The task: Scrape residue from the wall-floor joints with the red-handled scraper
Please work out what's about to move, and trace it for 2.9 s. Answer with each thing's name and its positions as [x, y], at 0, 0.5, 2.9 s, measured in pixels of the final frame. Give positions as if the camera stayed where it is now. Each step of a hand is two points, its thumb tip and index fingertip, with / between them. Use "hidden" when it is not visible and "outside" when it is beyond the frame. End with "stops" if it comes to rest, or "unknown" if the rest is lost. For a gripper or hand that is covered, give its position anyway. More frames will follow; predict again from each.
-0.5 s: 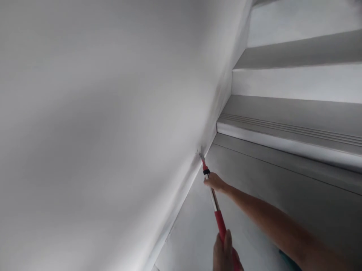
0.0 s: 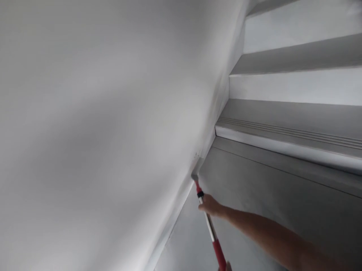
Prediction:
red-handled long scraper: [212, 230] [217, 215] [206, 240]
right hand: [203, 203]/[204, 201] [207, 193]/[208, 192] [196, 213]/[197, 205]

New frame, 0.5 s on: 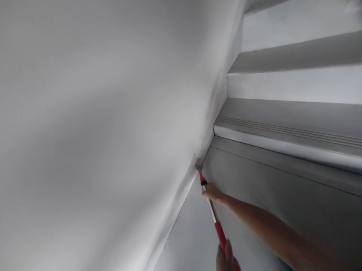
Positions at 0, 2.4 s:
red-handled long scraper: [215, 217] [205, 243]
right hand: [205, 194]/[206, 193] [194, 215]/[195, 207]

